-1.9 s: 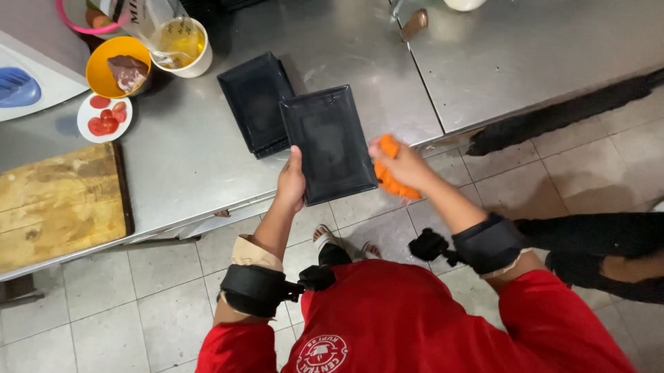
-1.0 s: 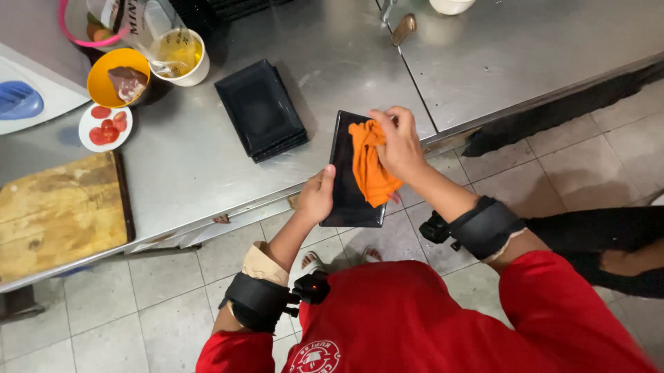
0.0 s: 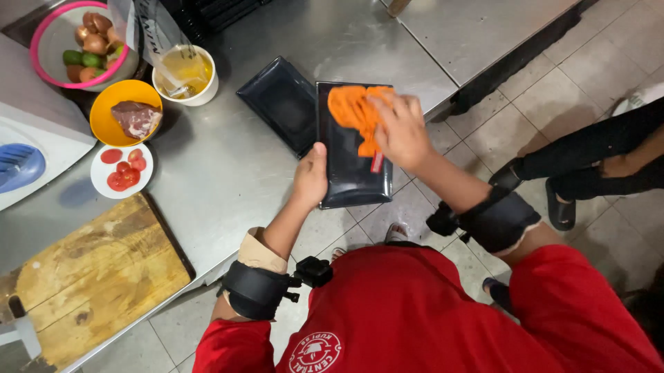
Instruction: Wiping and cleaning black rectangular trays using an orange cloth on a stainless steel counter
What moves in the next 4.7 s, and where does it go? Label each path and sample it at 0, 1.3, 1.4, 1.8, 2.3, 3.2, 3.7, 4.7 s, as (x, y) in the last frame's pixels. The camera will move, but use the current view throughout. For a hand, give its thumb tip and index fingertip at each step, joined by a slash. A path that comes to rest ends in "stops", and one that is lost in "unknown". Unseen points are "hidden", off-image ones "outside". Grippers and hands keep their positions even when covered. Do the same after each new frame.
orange cloth: (358, 114) (452, 136) (466, 142) (487, 151) (487, 158) (484, 177) (480, 180) (506, 153)
black rectangular tray: (354, 145) (277, 102) (285, 109) (280, 126) (306, 113) stops
left hand: (317, 145)/(331, 149) (259, 108)/(253, 123) (255, 114)/(257, 129) (250, 142)/(251, 155) (279, 72)/(264, 77) (285, 17)/(278, 0) outside/(285, 1) outside
right hand: (379, 132)/(366, 105) (457, 130)/(447, 120) (468, 135)/(458, 126) (485, 142)/(480, 141) (481, 150)/(482, 155) (478, 163)/(482, 177) (480, 168)/(473, 181) (492, 151)/(495, 165)

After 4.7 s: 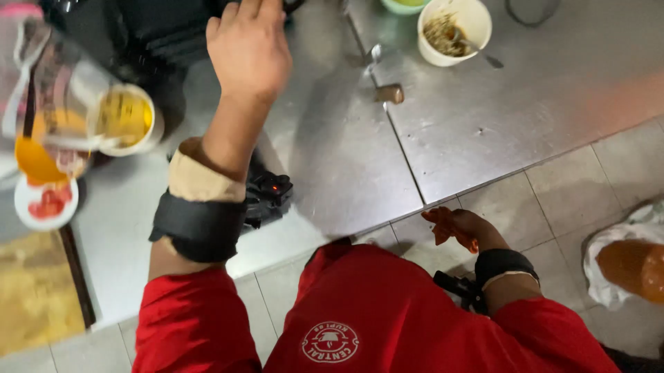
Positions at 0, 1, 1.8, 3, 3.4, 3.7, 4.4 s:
orange cloth: (446, 226) (323, 195) (252, 222) (168, 279) (144, 231) (159, 295) (155, 240)
black rectangular tray: hidden (222, 208) (210, 206) (153, 230) (208, 253) (163, 218) (197, 225)
left hand: (271, 25)/(272, 8) (231, 267)/(238, 249) (154, 211)/(189, 198) (101, 242)/(146, 228) (153, 245)/(182, 232) (111, 232)/(158, 221) (139, 229)/(179, 221)
right hand: (431, 221)/(434, 233) (328, 185)/(309, 182) (239, 221)/(234, 196) (200, 288)/(176, 278) (171, 241)/(134, 227) (180, 295)/(152, 284) (182, 258)/(142, 247)

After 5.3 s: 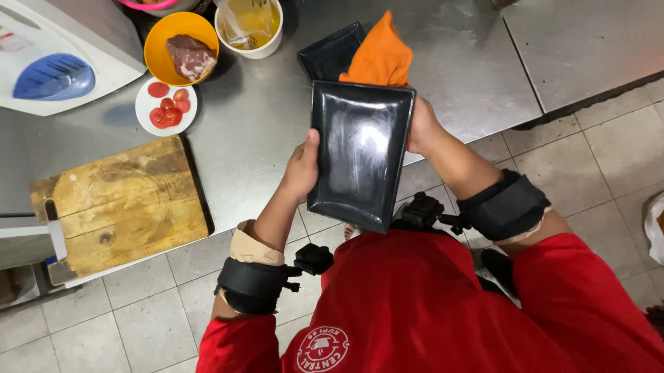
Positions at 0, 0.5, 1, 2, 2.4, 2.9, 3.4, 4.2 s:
orange cloth: (380, 57) (328, 78) (322, 160) (468, 61) (483, 99) (583, 95) (577, 71) (580, 130)
black rectangular tray: (360, 154) (357, 159) (248, 168) (333, 107) (342, 71) (347, 94) (356, 88) (480, 20)
stack of black rectangular trays: (330, 58) (330, 58) (330, 58) (330, 58) (330, 58) (330, 58) (469, 42) outside
left hand: (310, 129)/(331, 142) (318, 137)/(328, 161) (293, 136)/(302, 140) (299, 97)/(306, 122) (308, 61)/(310, 81) (329, 120)/(305, 123) (341, 116)/(335, 114) (457, 40)/(430, 46)
right hand: (397, 84)/(376, 83) (342, 140)/(333, 125) (330, 177)/(317, 158) (467, 74)/(464, 50) (485, 108)/(481, 93) (580, 101)/(574, 88) (581, 76)/(571, 65) (581, 133)/(577, 121)

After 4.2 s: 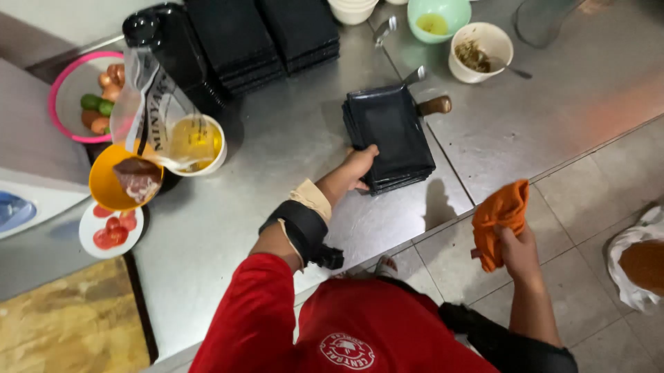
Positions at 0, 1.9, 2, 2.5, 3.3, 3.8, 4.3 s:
orange cloth: (499, 221) (493, 235) (494, 234) (568, 184) (357, 176) (355, 211) (381, 177)
black rectangular tray: (390, 135) (396, 109) stops
black rectangular tray: (298, 23) outside outside (300, 47) (310, 171) (328, 197) (329, 200)
stack of black rectangular trays: (389, 143) (396, 119) stops
left hand: (377, 147)/(359, 148) (302, 48)/(304, 40) (303, 43)/(307, 31) (287, 101)/(294, 81) (310, 221)/(319, 209) (296, 210)/(279, 200) (300, 211)/(302, 204)
right hand: (500, 225)/(496, 211) (543, 239)/(548, 237) (545, 231)/(551, 228) (564, 189)/(574, 180) (354, 168)/(347, 172) (353, 214)/(346, 202) (381, 183)/(380, 168)

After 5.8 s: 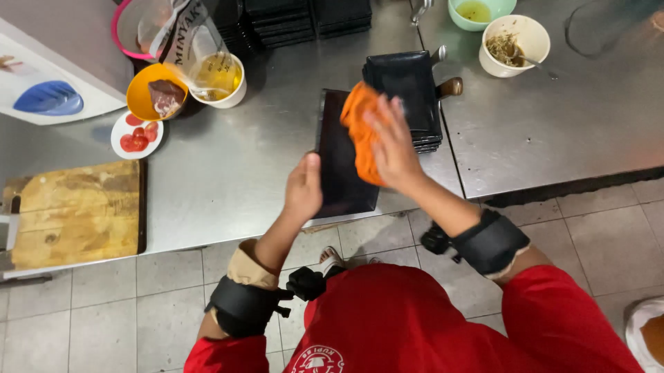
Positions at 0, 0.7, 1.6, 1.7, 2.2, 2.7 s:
orange cloth: (362, 130) (344, 139) (355, 190) (353, 187) (314, 141) (258, 162)
black rectangular tray: (345, 155) (326, 161) (305, 177) (308, 180) (276, 175) (261, 178)
left hand: (309, 155)/(316, 165) (289, 166)/(297, 178) (259, 182)/(244, 164) (255, 174)/(269, 173) (244, 167)/(260, 175) (242, 165)/(252, 167)
right hand: (375, 143)/(366, 114) (360, 155)/(343, 134) (348, 149)/(341, 145) (346, 147)/(337, 142) (315, 151)/(320, 134) (261, 180)/(259, 156)

